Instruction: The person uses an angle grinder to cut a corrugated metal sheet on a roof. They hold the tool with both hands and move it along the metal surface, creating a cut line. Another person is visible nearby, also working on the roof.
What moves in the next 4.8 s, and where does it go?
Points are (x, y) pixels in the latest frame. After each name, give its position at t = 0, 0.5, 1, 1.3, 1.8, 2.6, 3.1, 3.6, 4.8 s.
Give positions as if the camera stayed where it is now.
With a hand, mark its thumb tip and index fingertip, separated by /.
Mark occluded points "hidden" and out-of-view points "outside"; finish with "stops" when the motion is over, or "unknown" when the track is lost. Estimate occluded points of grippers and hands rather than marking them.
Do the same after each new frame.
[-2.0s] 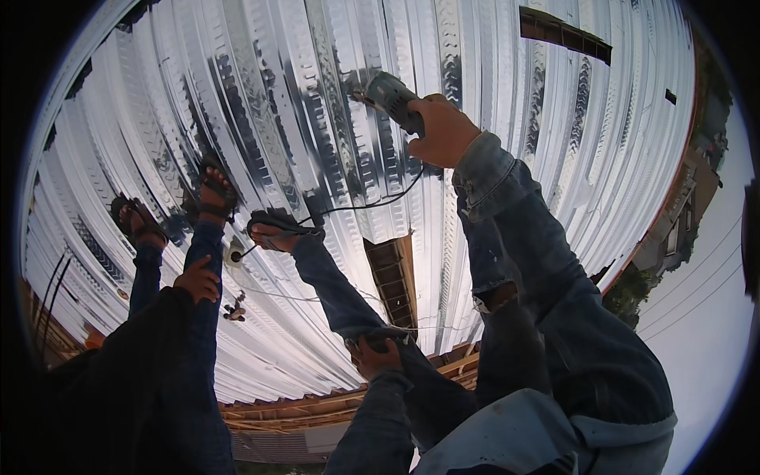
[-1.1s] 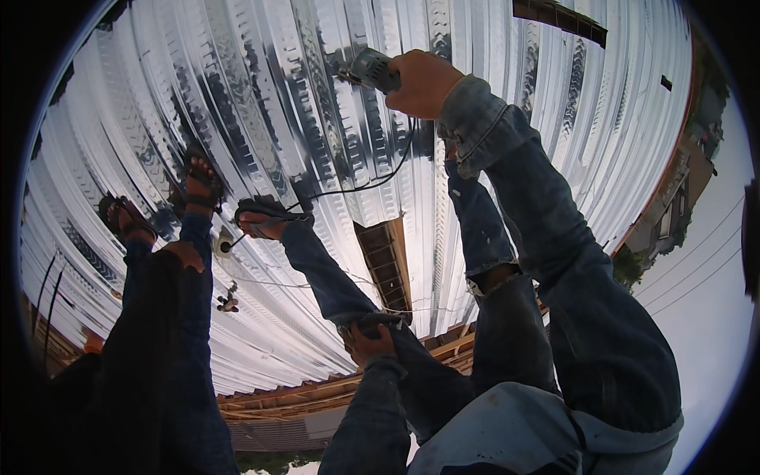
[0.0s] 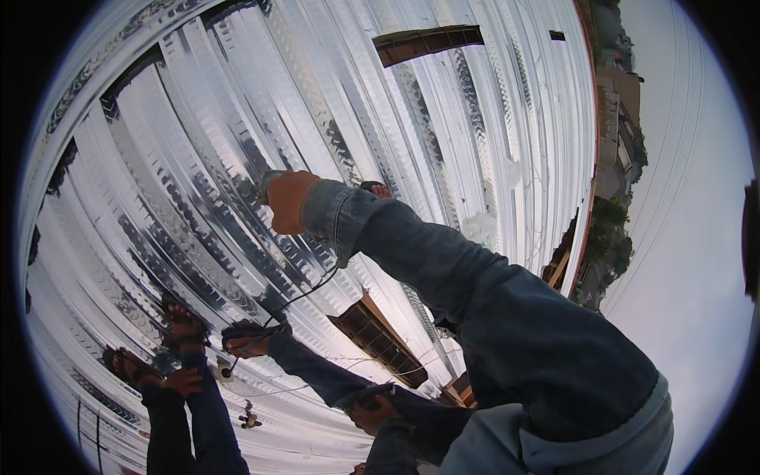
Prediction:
left hand: (218, 337)/(213, 331) (144, 226)/(138, 237) (168, 279)/(172, 274) (173, 294)/(177, 288) (173, 293)/(176, 284) (177, 291)/(177, 277) (177, 291)/(178, 276) (170, 297)/(172, 281) (294, 364)/(270, 360)
right hand: (285, 222)/(290, 217) (289, 224)/(293, 219) (292, 213)/(297, 207) (295, 210)/(300, 204) (298, 211)/(299, 203) (293, 214)/(298, 207) (293, 211)/(301, 206) (296, 213)/(303, 197) (299, 208)/(305, 198)

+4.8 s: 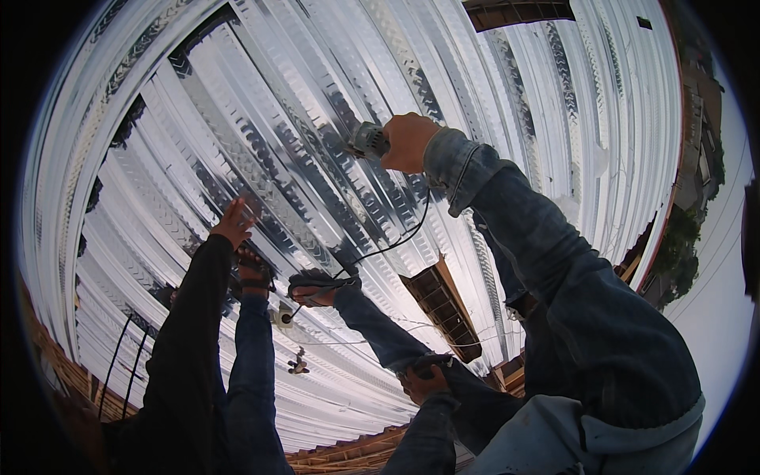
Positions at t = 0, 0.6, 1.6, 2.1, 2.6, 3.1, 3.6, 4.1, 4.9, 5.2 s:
green angle grinder: (370, 140) (372, 135) (373, 134) (387, 141) (397, 160) stops
left hand: (357, 316)/(334, 308) (434, 364)/(408, 365) (433, 363)/(411, 365) (429, 362)/(409, 363) (395, 367)/(372, 364) (383, 365)/(357, 364) (398, 366)/(377, 367) stops
right hand: (389, 159)/(396, 150) (390, 154)/(398, 146) (390, 155)/(395, 147) (409, 181)/(408, 160) (419, 210)/(426, 183) (424, 181)/(427, 169) (434, 188)/(437, 161) stops

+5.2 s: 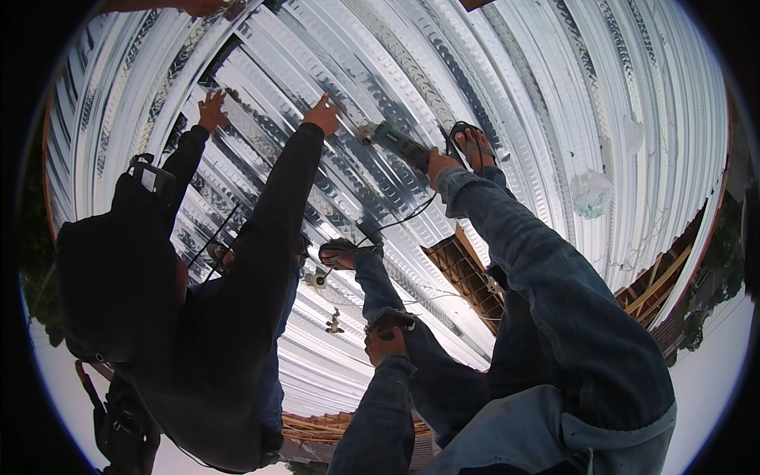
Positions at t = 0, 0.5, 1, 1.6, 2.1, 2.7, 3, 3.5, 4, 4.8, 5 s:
green angle grinder: (401, 145) (402, 145) (401, 145) (401, 146) (402, 146) (386, 129) (329, 102) (375, 61) (377, 76) (316, 44) (294, 50)
right hand: (433, 175)/(437, 149) (435, 175)/(439, 150) (436, 174)/(439, 148) (429, 180)/(439, 153) (420, 177)/(437, 157) (417, 151)/(422, 128) (370, 98)/(349, 79) (419, 66)/(405, 43) (420, 78)/(405, 57) (357, 35)/(330, 21) (332, 39)/(311, 28)

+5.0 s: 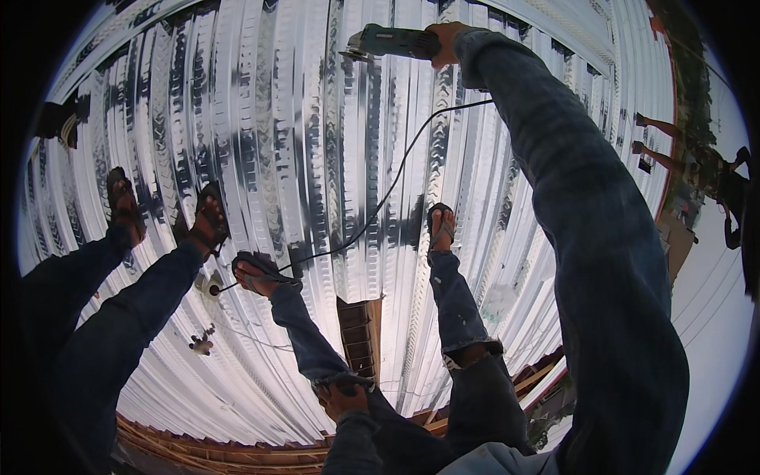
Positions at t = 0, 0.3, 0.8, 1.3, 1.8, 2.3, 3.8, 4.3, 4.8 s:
green angle grinder: (395, 42) (390, 49) (387, 46) (377, 43) (406, 80) (526, 240) (622, 50) (524, 73) (421, 114)
black power cord: (379, 208) (379, 208) (379, 208) (379, 208) (379, 208) (379, 208) (379, 208) (379, 208) (410, 252)
left hand: (355, 387)/(333, 382) (355, 388)/(332, 382) (355, 388)/(333, 381) (356, 388)/(334, 382) (355, 387)/(330, 380) (364, 383)/(335, 374) (415, 222)/(397, 175) (400, 236)/(395, 230) (388, 287)/(383, 277)
right hand: (437, 65)/(426, 40) (432, 70)/(419, 45) (428, 61)/(415, 35) (420, 60)/(409, 35) (422, 120)/(435, 109) (527, 269)/(525, 277) (619, 168)/(548, 101) (523, 126)/(531, 100) (459, 137)/(436, 100)

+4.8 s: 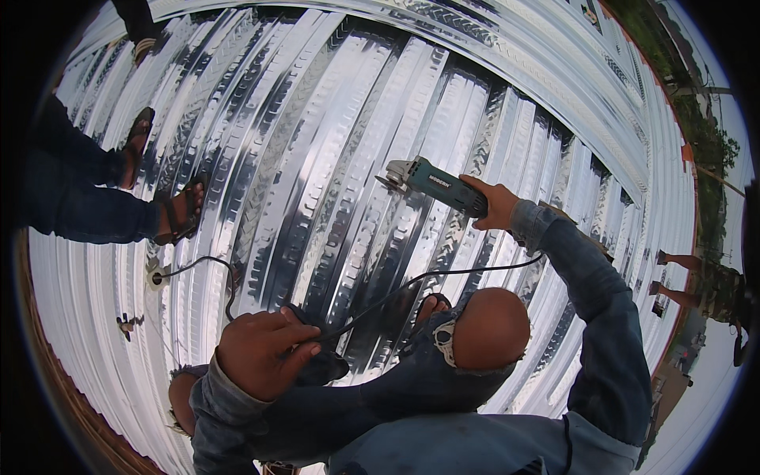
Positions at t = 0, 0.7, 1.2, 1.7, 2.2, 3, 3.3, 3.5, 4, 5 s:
green angle grinder: (442, 186) (398, 153) (398, 152) (409, 159) (444, 216) (446, 215) (443, 217) (442, 219) (444, 236) (544, 271)
black power cord: (362, 313) (413, 303) (415, 322) (390, 351) (377, 357) (375, 349) (379, 345) (378, 341) (374, 347) (269, 403)
left hand: (315, 355)/(314, 338) (327, 396)/(324, 383) (338, 410)/(334, 398) (344, 407)/(338, 401) (340, 399)/(336, 391) (332, 394)/(327, 387) (328, 389)/(322, 380) (327, 386)/(321, 377) (338, 376)/(332, 368) (106, 432)/(105, 431)
right hand: (477, 225)/(462, 174) (441, 181)/(410, 142) (439, 181)/(408, 142) (451, 190)/(427, 145) (475, 257)/(466, 209) (473, 256)/(466, 208) (470, 258)/(465, 210) (468, 261)/(464, 213) (468, 277)/(465, 233) (542, 303)/(534, 310)

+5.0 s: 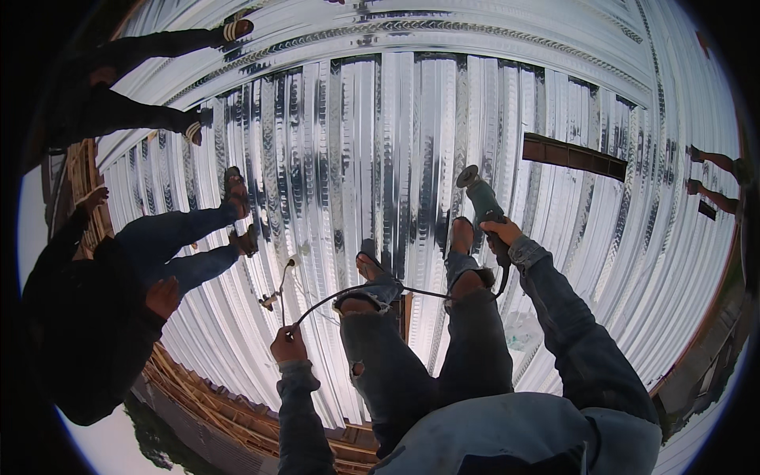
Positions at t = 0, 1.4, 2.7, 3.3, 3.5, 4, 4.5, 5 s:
green angle grinder: (484, 204) (395, 175) (382, 108) (373, 106) (372, 106) (377, 108) (375, 112) (381, 109)
black power cord: (362, 286) (310, 252) (315, 189) stops
left hand: (295, 326)/(292, 328) (260, 275)/(255, 262) (350, 227)/(350, 220) (350, 228)/(350, 221) (353, 233)/(355, 227) (352, 225)/(352, 218) (329, 143)/(329, 129) (240, 165)/(231, 155)
right hand: (481, 224)/(486, 226) (380, 204)/(405, 195) (407, 117)/(392, 100) (394, 102)/(381, 90) (390, 101)/(380, 89) (402, 112)/(386, 94) (397, 118)/(391, 100) (402, 114)/(394, 96)

